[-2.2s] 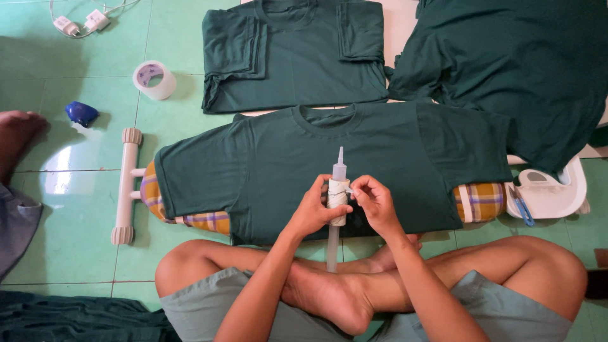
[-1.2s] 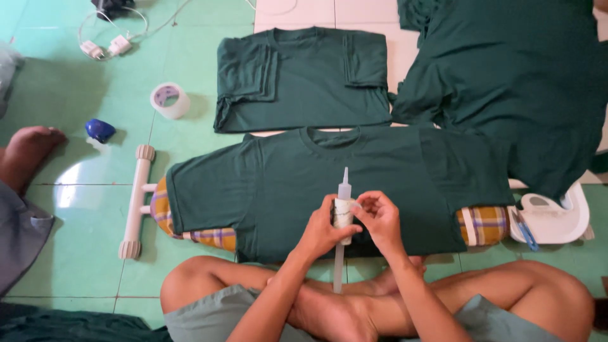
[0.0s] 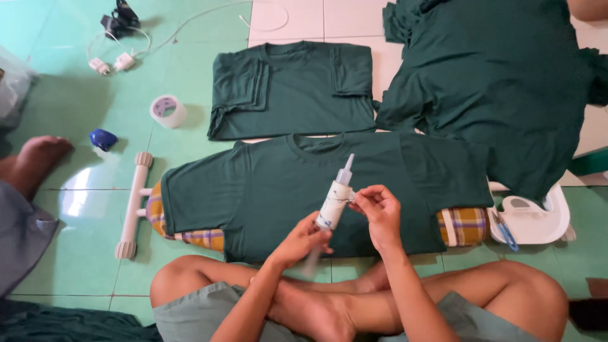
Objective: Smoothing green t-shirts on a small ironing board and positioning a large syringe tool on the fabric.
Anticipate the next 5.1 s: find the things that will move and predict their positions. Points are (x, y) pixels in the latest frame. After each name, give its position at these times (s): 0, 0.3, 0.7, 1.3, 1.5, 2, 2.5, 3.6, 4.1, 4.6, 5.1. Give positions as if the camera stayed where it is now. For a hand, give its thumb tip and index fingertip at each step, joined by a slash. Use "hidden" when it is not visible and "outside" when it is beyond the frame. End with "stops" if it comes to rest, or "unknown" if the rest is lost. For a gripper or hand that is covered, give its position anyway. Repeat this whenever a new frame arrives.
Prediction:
large syringe with cardboard roll: (333, 206) (332, 213) (327, 249) (323, 305) (317, 304) (309, 288) (305, 272) (304, 293) (277, 254) (270, 252) (261, 271)
lint-covered tape strip: (337, 202) (334, 209) (334, 235) (350, 257) (351, 253) (349, 250) (363, 253) (389, 277) (391, 264) (399, 261) (443, 300)
left hand: (331, 235)/(331, 224) (325, 246)/(318, 215) (304, 285)/(294, 223) (287, 337)/(270, 261) (284, 341)/(265, 260) (277, 332)/(252, 254) (276, 324)/(245, 247) (269, 341)/(239, 334) (261, 305)/(235, 304) (258, 300)/(234, 299) (261, 296)/(239, 300)
right hand: (356, 196)/(363, 193) (361, 205)/(361, 197) (370, 238)/(369, 250) (409, 281)/(409, 289) (415, 285)/(415, 290) (428, 287)/(426, 294) (446, 291)/(444, 299) (492, 328)/(482, 322) (492, 307)/(489, 310) (502, 296)/(497, 298) (502, 293)/(499, 293)

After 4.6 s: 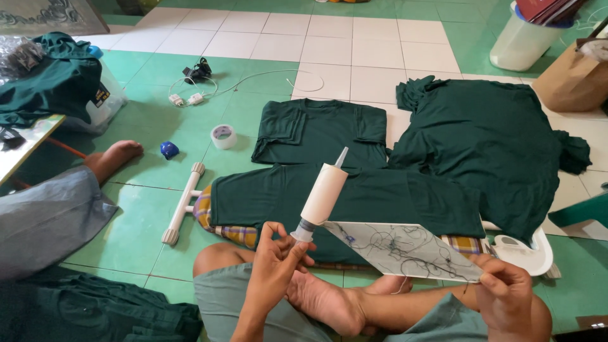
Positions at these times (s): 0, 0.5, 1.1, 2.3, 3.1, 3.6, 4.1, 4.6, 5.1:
large syringe with cardboard roll: (323, 195) (314, 209) (321, 199) (192, 190) (190, 194) stops
lint-covered tape strip: (404, 250) (438, 281) (447, 272) (401, 238) (401, 236) (396, 231) (349, 231) (357, 244) (361, 248)
left hand: (303, 242)/(286, 240) (304, 241)/(288, 242) (307, 229)/(294, 236) (183, 216)/(187, 218) (186, 219)/(186, 222) (191, 190)/(187, 200) (361, 209)/(370, 209) (359, 222)/(360, 216) (354, 221)/(355, 222)
right hand: (483, 275)/(480, 279) (483, 272)/(481, 274) (487, 262)/(483, 264) (426, 220)/(424, 224) (424, 220)/(423, 224) (416, 219)/(412, 219) (362, 231)/(364, 223) (367, 224)/(372, 208) (359, 226)/(356, 223)

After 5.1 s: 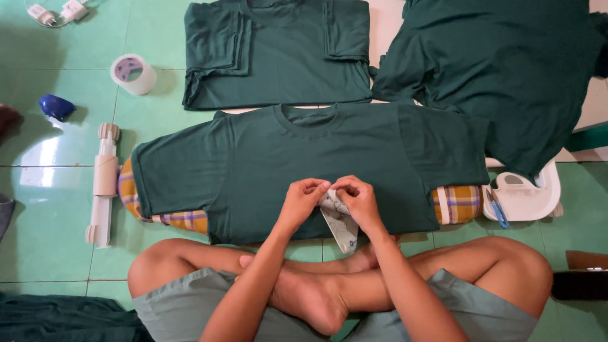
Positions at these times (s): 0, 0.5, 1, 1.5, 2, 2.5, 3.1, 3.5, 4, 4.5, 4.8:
lint-covered tape strip: (339, 219) (338, 221) (337, 218) (332, 218) (324, 222) (324, 218) (324, 213) (331, 211) (332, 208) stops

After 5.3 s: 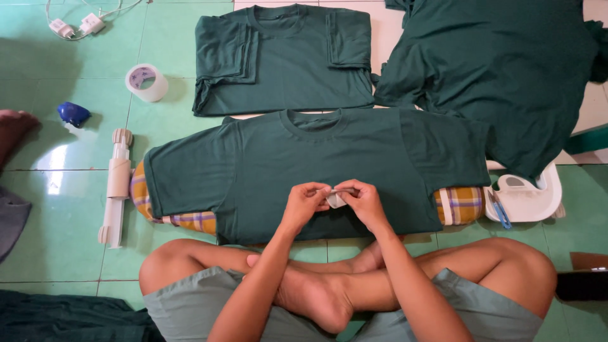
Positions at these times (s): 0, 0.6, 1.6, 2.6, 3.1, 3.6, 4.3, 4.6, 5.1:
lint-covered tape strip: (336, 198) (336, 198) (341, 196) (340, 190) (339, 189) (373, 169) (459, 165) (468, 155) (390, 169)
left hand: (329, 191)/(330, 187) (330, 191)/(330, 187) (333, 198)/(330, 189) (172, 171)/(167, 159) (193, 167)/(197, 164) (235, 171)/(232, 148) (423, 172)/(424, 163) (400, 154)/(410, 152) (350, 155)/(385, 162)
right hand: (339, 193)/(336, 187) (338, 196)/(337, 192) (335, 198)/(336, 189) (342, 188)/(343, 183) (344, 188)/(345, 182) (380, 173)/(389, 160) (465, 165)/(466, 163) (474, 156)/(475, 153) (395, 166)/(393, 164)

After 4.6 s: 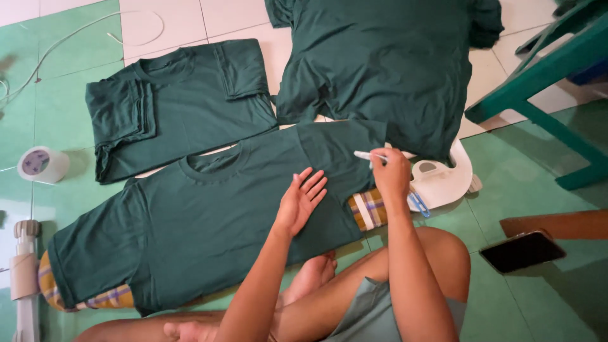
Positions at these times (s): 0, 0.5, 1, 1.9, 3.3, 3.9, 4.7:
lint-covered tape strip: (368, 157) (285, 195) (308, 179) (291, 198) (292, 198) (302, 196) (316, 172)
left hand: (297, 175)/(312, 168) (258, 185)/(294, 183) (279, 185)/(256, 174) (298, 199)/(293, 189) (299, 199)/(293, 191) (296, 201)/(296, 191) (283, 195)/(293, 189)
right hand: (373, 156)/(373, 154) (289, 190)/(287, 189) (312, 176)/(310, 172) (302, 199)/(295, 195) (298, 204)/(297, 196) (301, 195)/(303, 191) (324, 174)/(315, 171)

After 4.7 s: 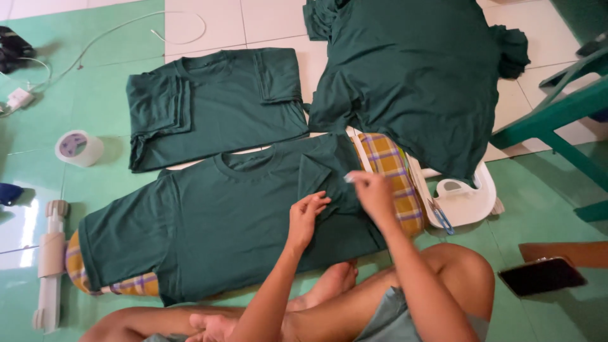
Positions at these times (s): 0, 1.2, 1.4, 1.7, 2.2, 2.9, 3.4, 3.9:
lint-covered tape strip: (350, 178) (366, 139) (365, 139) hidden hidden hidden hidden hidden
left hand: (317, 197)/(325, 193) (337, 215)/(335, 218) (337, 215)/(335, 217) (305, 209)/(306, 215) (171, 230)/(144, 218) (160, 217)/(128, 210) stops
right hand: (356, 181)/(348, 177) (363, 142)/(362, 138) (369, 141)/(368, 131) (313, 181)/(333, 183) (301, 185)/(320, 185) (435, 131)/(451, 119) (362, 172)/(365, 159) (393, 174)/(403, 157)

